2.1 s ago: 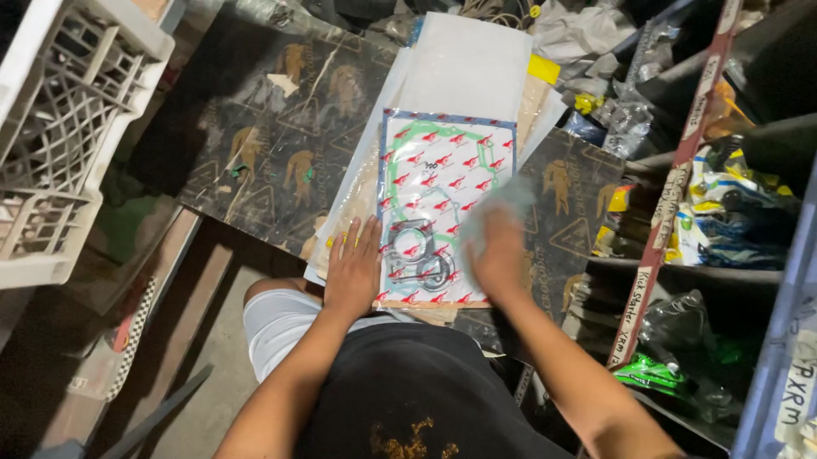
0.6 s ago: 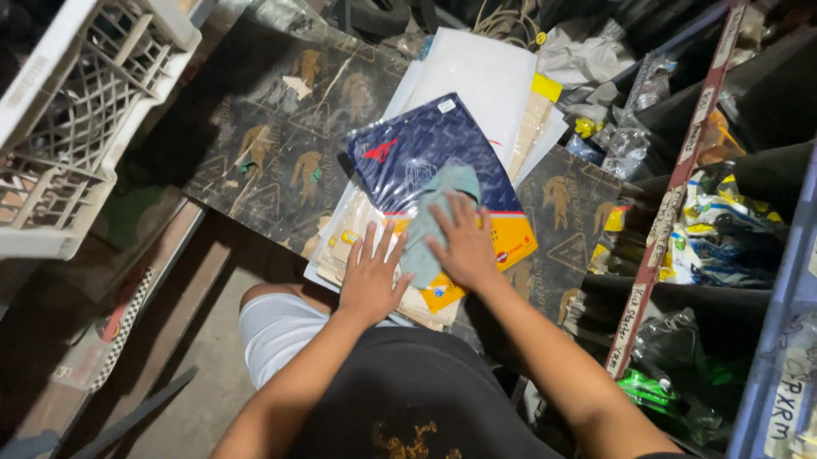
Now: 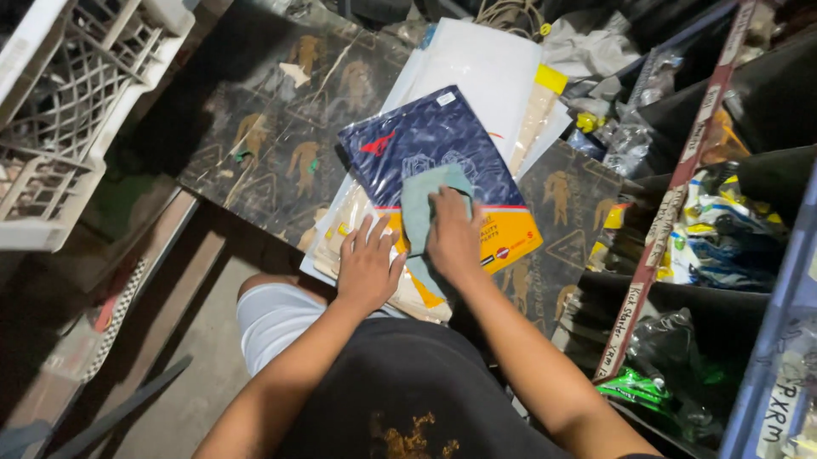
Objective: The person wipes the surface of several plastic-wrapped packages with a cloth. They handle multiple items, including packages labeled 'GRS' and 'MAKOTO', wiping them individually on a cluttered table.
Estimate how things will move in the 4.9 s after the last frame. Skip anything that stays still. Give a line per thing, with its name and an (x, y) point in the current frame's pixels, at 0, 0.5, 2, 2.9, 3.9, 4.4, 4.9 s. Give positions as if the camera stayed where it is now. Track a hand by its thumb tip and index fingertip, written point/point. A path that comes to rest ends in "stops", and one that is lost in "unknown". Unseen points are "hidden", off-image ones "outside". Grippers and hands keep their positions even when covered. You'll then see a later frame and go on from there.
grey-green cloth: (431, 217) (475, 192) (457, 218) (426, 238) (482, 242) (483, 267) (433, 280)
large navy and yellow gasket package: (438, 191) (438, 191) (438, 191) (438, 191) (438, 191) (443, 166) (439, 171)
white GRS package: (470, 99) (470, 99) (470, 99) (470, 99) (470, 99) (476, 86) (498, 105)
left hand: (405, 257)/(396, 236) (406, 256)/(393, 218) (408, 255)/(396, 218) (401, 256)/(397, 216) (370, 227)/(346, 190) (380, 205)/(354, 171) (397, 203)/(371, 179)
right hand: (436, 224)/(432, 196) (448, 201)/(475, 176) (436, 229)/(456, 200) (421, 250)/(427, 225) (444, 242)/(479, 229) (463, 251)/(515, 270) (432, 266)/(460, 285)

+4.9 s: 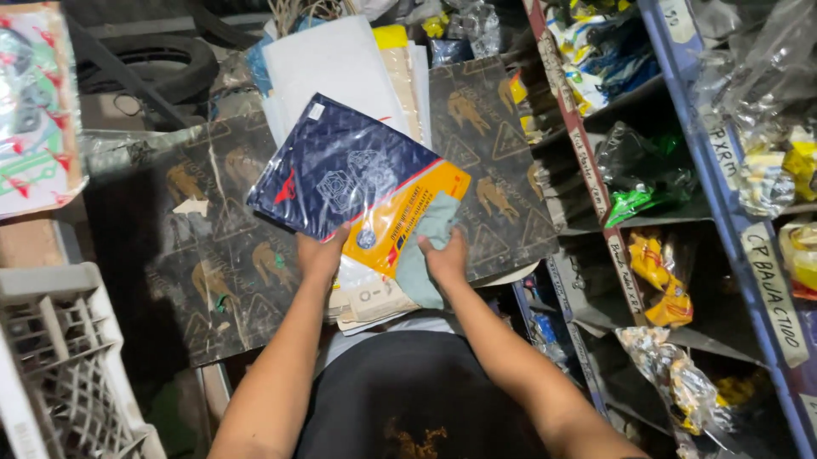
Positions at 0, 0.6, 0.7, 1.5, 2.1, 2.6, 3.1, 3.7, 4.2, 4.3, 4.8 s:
grey-green cloth: (428, 245) (490, 219) (495, 217) (419, 212) (309, 200) (259, 143) (206, 219) (277, 233) (410, 222) (426, 224) (473, 204)
large navy and yellow gasket package: (357, 189) (416, 161) (421, 160) (320, 145) (188, 223) (152, 180) (85, 150) (31, 167) (31, 167) (31, 167) hidden
white GRS package: (342, 89) (407, 57) (413, 56) (411, 117) (411, 117) (411, 117) (411, 117) (411, 117) (411, 117) (411, 117) (449, 107)
stack of flat packages with beige MAKOTO pack: (368, 179) (433, 154) (438, 153) (442, 153) (442, 153) (442, 153) (442, 153) (442, 153) (442, 153) (442, 153) (466, 139)
left hand: (350, 226)/(314, 227) (417, 202)/(374, 197) (423, 199)/(377, 195) (289, 197)/(297, 197) (113, 202)/(135, 185) (101, 285)/(153, 233) (146, 217)/(100, 218) (276, 208)/(257, 197) (412, 196)/(403, 198) (429, 197)/(415, 197) (445, 191)/(380, 183)
right hand: (418, 238)/(448, 228) (482, 212)/(510, 202) (488, 213)/(518, 201) (416, 199)/(430, 183) (297, 217)/(306, 196) (243, 151)/(259, 153) (211, 202)/(199, 170) (275, 230)/(270, 222) (411, 197)/(409, 193) (429, 201)/(431, 194) (482, 184)/(513, 153)

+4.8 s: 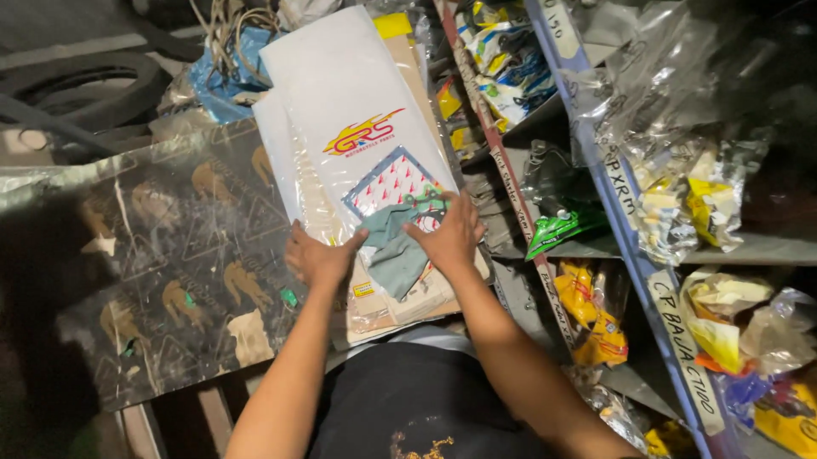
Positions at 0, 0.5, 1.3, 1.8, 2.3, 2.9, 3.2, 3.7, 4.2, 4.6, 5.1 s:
grey-green cloth: (396, 249) (417, 241) (425, 233) (429, 235) (430, 233) (418, 242) (397, 234) (390, 258) (458, 229) (411, 268) (417, 239)
small navy and yellow gasket package: (406, 204) (406, 204) (406, 204) (406, 204) (406, 204) (406, 204) (406, 204) (406, 204) (430, 204) (410, 234) (415, 235)
white GRS package: (364, 147) (372, 143) (379, 149) (381, 152) stops
left hand: (364, 235)/(296, 223) (389, 236)/(324, 219) (395, 236)/(329, 221) (401, 239)/(332, 224) (401, 238)/(332, 223) (390, 241)/(327, 217) (366, 239)/(331, 216) (367, 243)/(358, 224) (398, 210)/(376, 201) (379, 242)/(371, 242) (384, 271)/(370, 246)
right hand: (406, 228)/(441, 194) (420, 215)/(462, 189) (427, 210)/(461, 192) (429, 214)/(460, 196) (435, 208)/(466, 193) (435, 209)/(460, 175) (392, 258)/(394, 218) (387, 263)/(384, 230) (472, 224)/(477, 203) (406, 266)/(399, 235) (413, 234)/(428, 199)

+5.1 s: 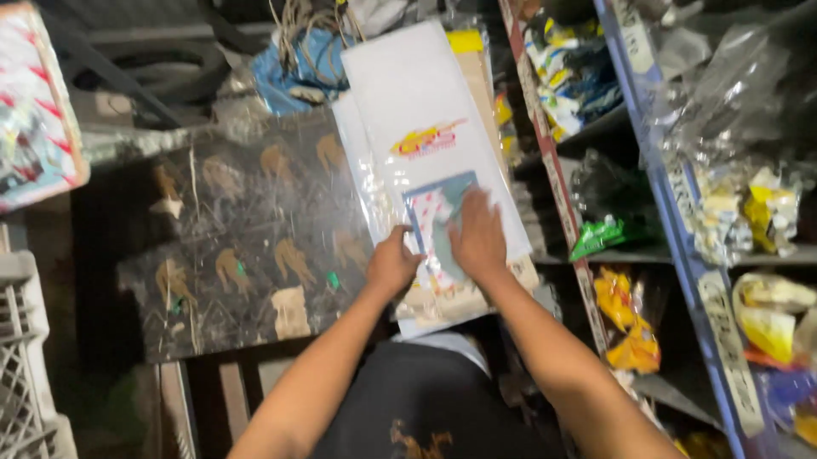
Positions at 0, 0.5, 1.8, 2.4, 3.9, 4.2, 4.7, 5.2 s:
grey-green cloth: (453, 232) (424, 226) (450, 219) (469, 216) (519, 227) (483, 212) (452, 197) (469, 209)
small navy and yellow gasket package: (449, 229) (450, 234) (469, 229) (470, 225) (463, 201) (476, 204) (472, 204) (471, 209)
left hand: (420, 259)/(409, 234) (417, 268)/(401, 225) (437, 248)/(427, 217) (438, 245)/(427, 208) (458, 193)/(455, 205) (437, 250)/(450, 229) (427, 250)/(441, 226) (423, 254)/(444, 225)
right hand: (450, 227)/(468, 195) (418, 227)/(422, 198) (450, 231)/(445, 202) (461, 231)/(467, 194) (535, 216)/(543, 195) (475, 222)/(476, 196) (429, 209)/(433, 182) (444, 221)/(453, 200)

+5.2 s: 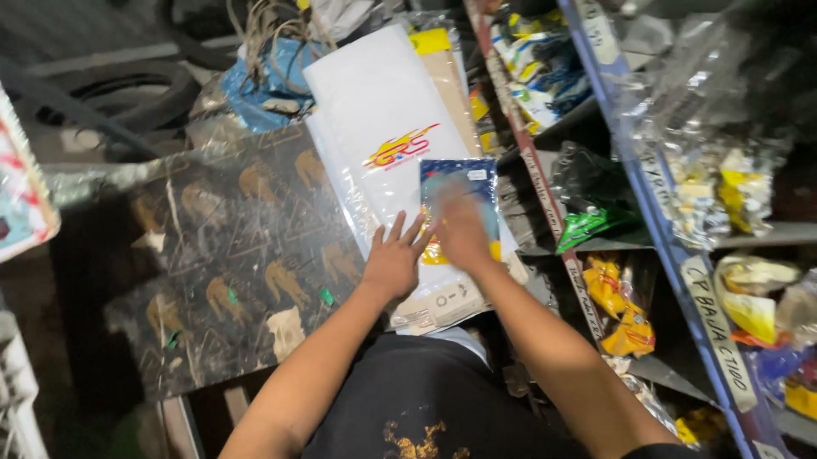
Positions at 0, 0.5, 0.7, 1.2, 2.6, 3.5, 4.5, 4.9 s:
grey-green cloth: (457, 208) (476, 225) (455, 261) (471, 257) (154, 234) (134, 214) (33, 213) (27, 193)
large navy and yellow gasket package: (18, 185) (18, 185) (18, 185) (18, 185) (18, 185) (18, 185) outside outside
small navy and yellow gasket package: (460, 212) (473, 210) (482, 209) (495, 212) outside outside outside outside
left hand: (416, 257)/(434, 226) (414, 259)/(427, 228) (416, 257)/(425, 234) (438, 236)/(410, 207) (59, 258)/(61, 255) (29, 238)/(56, 230) (27, 237)/(47, 232) (8, 228)/(45, 224)
right hand: (434, 221)/(441, 200) (444, 239)/(465, 207) (426, 282)/(426, 247) (441, 281)/(440, 249) (109, 196)/(126, 190) (96, 196)/(133, 193) outside/(51, 235) outside/(11, 164)

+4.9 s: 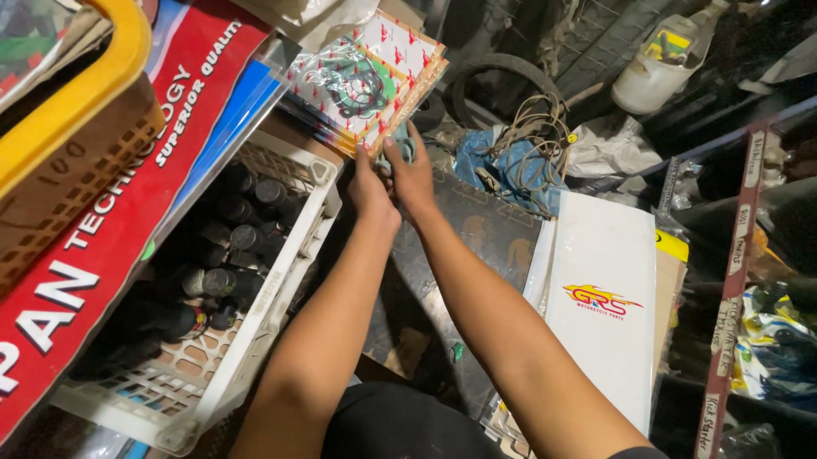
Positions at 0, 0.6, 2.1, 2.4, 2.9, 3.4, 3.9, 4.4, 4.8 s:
grey-green cloth: (398, 147) (376, 140) (631, 409) (620, 414) outside outside (599, 455) (567, 386) (579, 380)
large navy and yellow gasket package: (377, 70) (359, 75) hidden hidden hidden hidden hidden hidden hidden
white GRS package: (600, 312) (600, 312) (606, 309) (608, 314) (601, 356) (594, 358) (587, 365) (583, 315) (553, 320)
stack of flat packages with beige MAKOTO pack: (600, 344) (600, 344) (592, 330) (594, 332) (601, 350) stops
pile of red-and-white gasket packages: (368, 92) (346, 97) hidden hidden hidden hidden hidden hidden hidden
left hand: (360, 152)/(372, 163) (352, 150)/(367, 160) (570, 382)/(559, 340) (573, 390)/(571, 344) (540, 431)/(546, 391) (503, 435)/(495, 422) (474, 390)/(476, 374) (488, 325)/(459, 305) (451, 327)/(441, 307)
right hand: (382, 141)/(404, 123) (360, 142)/(374, 126) (651, 412)/(663, 402) (640, 421)/(638, 409) outside outside (621, 448)/(610, 446) (574, 396)/(571, 372) (597, 367)/(605, 348)

